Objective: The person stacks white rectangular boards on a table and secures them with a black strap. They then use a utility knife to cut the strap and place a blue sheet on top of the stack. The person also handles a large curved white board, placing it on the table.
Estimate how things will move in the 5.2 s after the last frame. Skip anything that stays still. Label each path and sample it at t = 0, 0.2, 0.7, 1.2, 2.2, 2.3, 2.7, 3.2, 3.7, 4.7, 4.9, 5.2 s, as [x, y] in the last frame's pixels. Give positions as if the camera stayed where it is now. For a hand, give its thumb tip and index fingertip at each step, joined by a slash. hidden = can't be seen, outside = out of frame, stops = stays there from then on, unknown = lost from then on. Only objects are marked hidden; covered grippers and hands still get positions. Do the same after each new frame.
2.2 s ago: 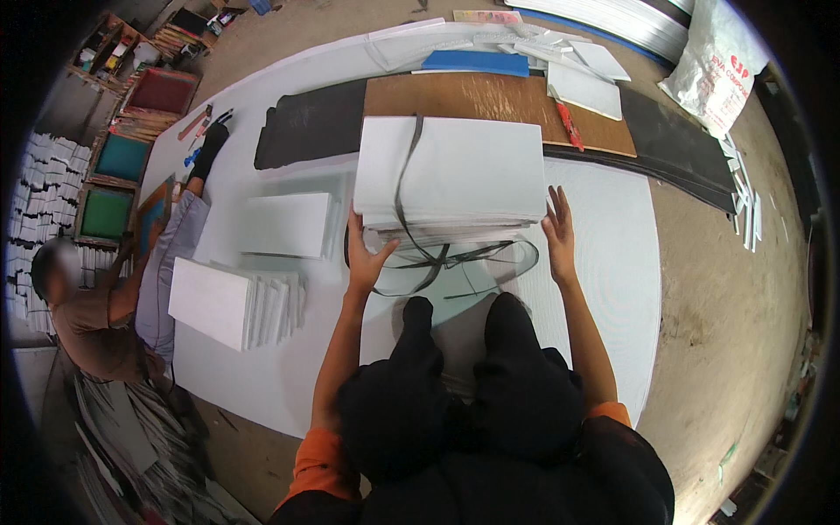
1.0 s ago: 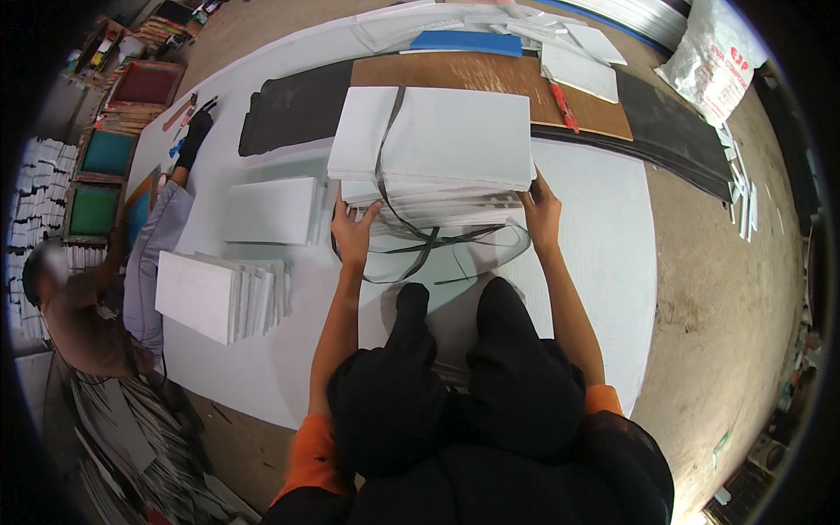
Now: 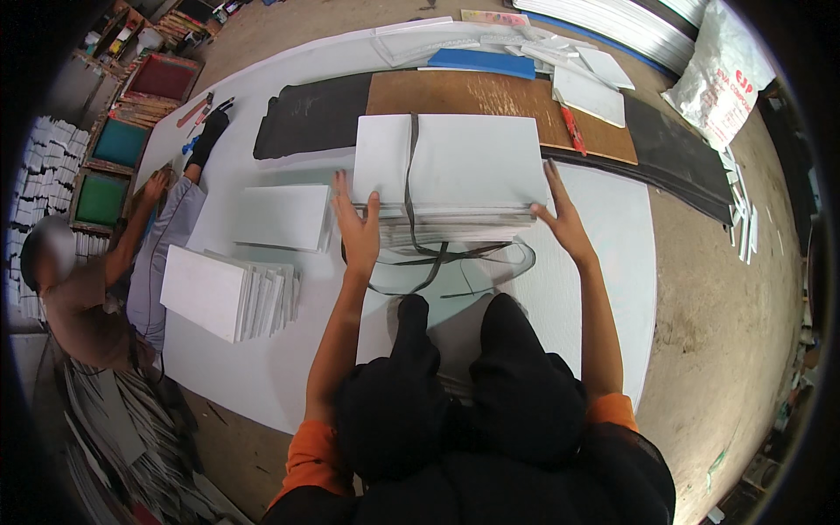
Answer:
black strap: [420, 247] [420, 247] [436, 250] [441, 251] [486, 226] [490, 224] [511, 215] [491, 184] [463, 165] [443, 161] [456, 160] [460, 158]
left hand: [376, 189]/[351, 170] [402, 180]/[377, 155] [448, 175]/[437, 154] [435, 268]/[424, 254] [443, 231]/[436, 220] [443, 230]/[438, 219] [441, 219]/[437, 206] [461, 198]/[451, 189] [446, 170]/[432, 170] [381, 143]/[349, 136] [395, 154]/[361, 144] [401, 145]/[371, 128]
right hand: [536, 200]/[554, 164] [539, 176]/[549, 157] [543, 179]/[552, 156] [469, 266]/[465, 256] [558, 200]/[551, 173] [569, 190]/[561, 161] [624, 169]/[626, 147] [535, 193]/[529, 173] [506, 181]/[494, 182] [522, 144]/[515, 155] [528, 145]/[523, 158] [535, 157]/[531, 155]

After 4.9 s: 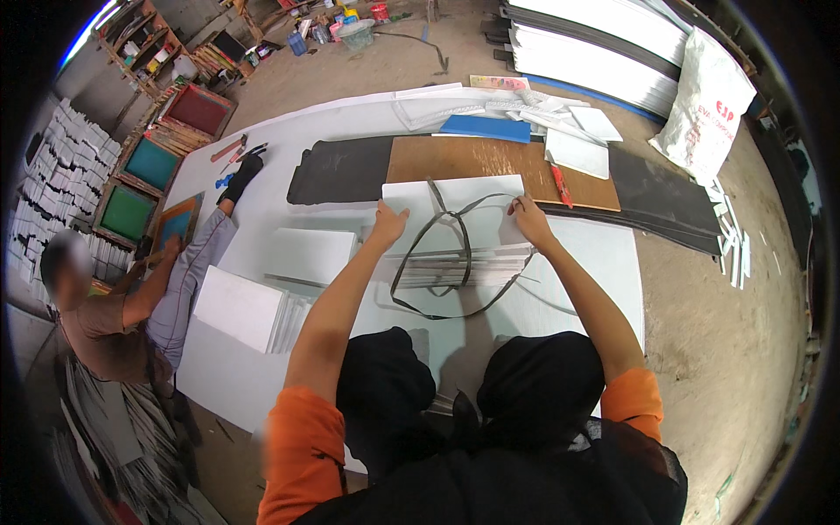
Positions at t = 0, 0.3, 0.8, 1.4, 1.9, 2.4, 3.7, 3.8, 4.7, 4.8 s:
black strap: [458, 215] [462, 214] [463, 225] [465, 240] [453, 210] [458, 227] [451, 208] stops
left hand: [409, 209]/[381, 199] [414, 202]/[390, 187] [407, 204]/[375, 203] [425, 207]/[404, 195] [440, 205]/[435, 212] [450, 193]/[447, 188] [437, 191]/[423, 191] [435, 192]/[420, 191] [394, 203]/[382, 216] [392, 202]/[380, 214]
right hand: [516, 201]/[513, 212] [522, 210]/[520, 209] [511, 208]/[533, 199] [504, 215]/[519, 190] [477, 228]/[481, 229] [485, 239]/[484, 244] [507, 208]/[507, 210] [509, 203]/[510, 204] [525, 217]/[527, 220] [524, 216]/[527, 219]

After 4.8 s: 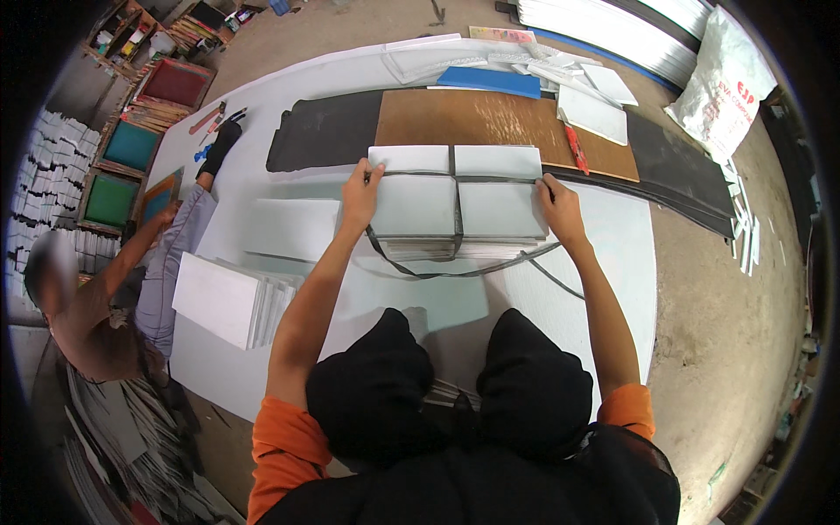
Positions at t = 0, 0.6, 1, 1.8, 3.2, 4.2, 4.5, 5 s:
left hand: [383, 165]/[369, 179] [381, 184]/[382, 195] [380, 180]/[370, 191] [365, 194]/[351, 209] [388, 240]/[364, 227] [383, 173]/[369, 182] [370, 183]/[357, 193] [374, 195]/[359, 199]
right hand: [541, 184]/[543, 188] [545, 172]/[544, 175] [544, 171]/[544, 175] [549, 189]/[554, 193] [545, 187]/[544, 188] [533, 155]/[530, 170] [557, 183]/[556, 180] [556, 176]/[553, 187]

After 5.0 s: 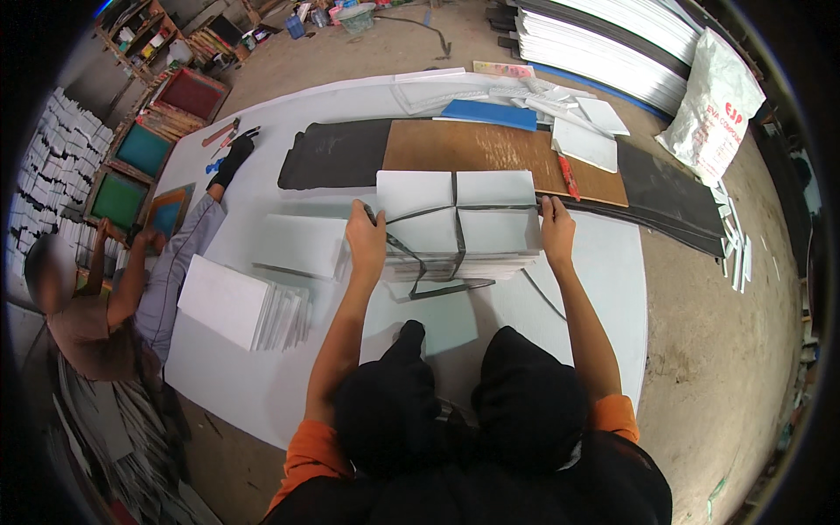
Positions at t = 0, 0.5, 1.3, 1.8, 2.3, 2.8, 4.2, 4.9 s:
tall stack of white boards: [458, 222] [460, 222] [457, 223] [458, 221] [457, 221] [458, 220] [458, 227] [465, 237]
black strap: [455, 207] [461, 201] [458, 210] [458, 205] [453, 202] [455, 206] [453, 212] [464, 245]
left hand: [382, 213]/[368, 215] [344, 173]/[345, 185] [391, 203]/[379, 201] [388, 216]/[382, 205] [369, 208]/[365, 205] [372, 218]/[370, 210] [389, 271]/[388, 271] [375, 256]/[379, 266]
right hand: [547, 199]/[545, 210] [552, 188]/[555, 193] [543, 207]/[544, 214] [547, 223]/[546, 220] [547, 222]/[549, 225] [541, 225]/[540, 224] [526, 266]/[519, 263] [548, 249]/[544, 258]

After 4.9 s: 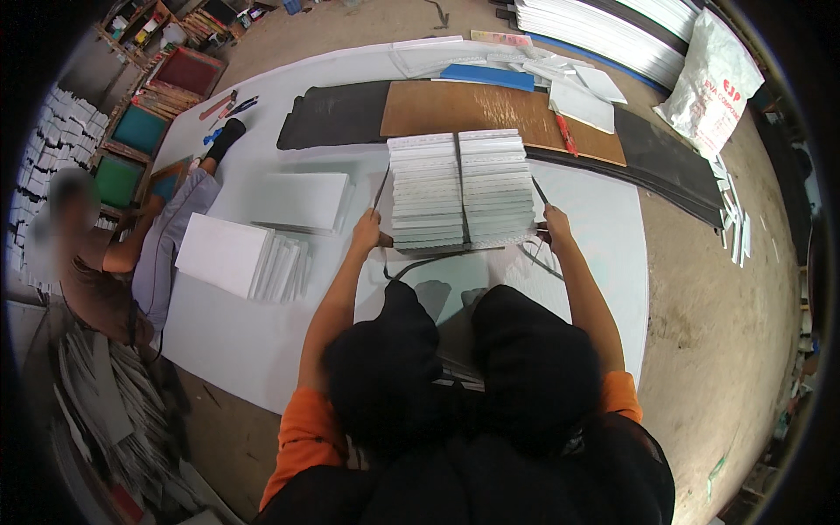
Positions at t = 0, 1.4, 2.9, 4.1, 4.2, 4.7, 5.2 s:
black strap: [462, 197] [466, 177] [468, 166] [467, 167] [471, 167] [471, 155] [465, 145]
left hand: [373, 209]/[377, 219] [394, 155]/[380, 162] [473, 166]/[457, 168] [462, 162]/[450, 161] [468, 165]/[458, 167] [467, 134]/[468, 146] [453, 109]/[455, 126]
right hand: [545, 202]/[541, 212] [530, 153]/[543, 168] [490, 164]/[492, 165] [473, 160]/[474, 158] [477, 160]/[478, 157] [473, 167]/[476, 172] [464, 141]/[473, 134]

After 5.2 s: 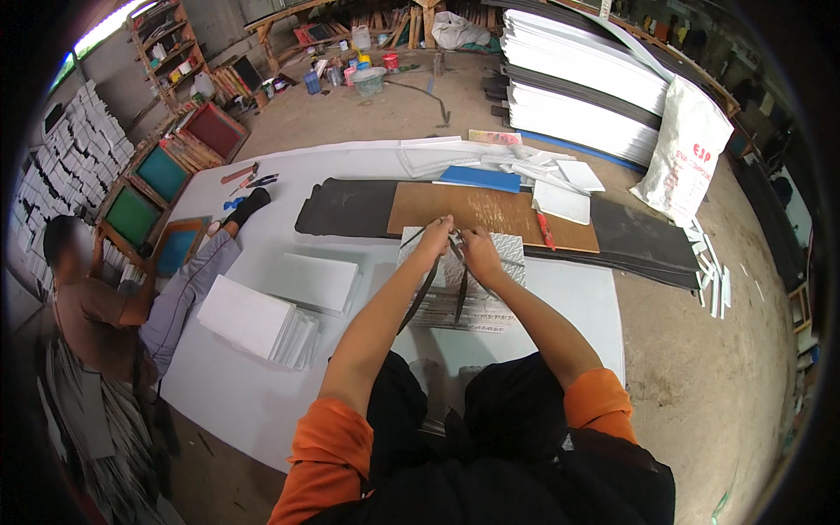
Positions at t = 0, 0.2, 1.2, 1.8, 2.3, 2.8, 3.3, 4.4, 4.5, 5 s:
left hand: [450, 217]/[451, 231] [442, 212]/[446, 226] [460, 244]/[461, 232] [463, 253]/[454, 251] [468, 256]/[465, 256] [451, 245]/[449, 242] [448, 236]/[452, 227] [463, 236]/[461, 237] [470, 242]/[467, 243] [452, 231]/[451, 244]
right hand: [458, 243]/[465, 237] [460, 231]/[458, 241] [477, 257]/[489, 255] [466, 261]/[480, 243] [473, 260]/[484, 249] [491, 235]/[498, 231] [500, 259]/[505, 258] [480, 233]/[485, 241] [479, 226]/[483, 231] [471, 233]/[469, 215]

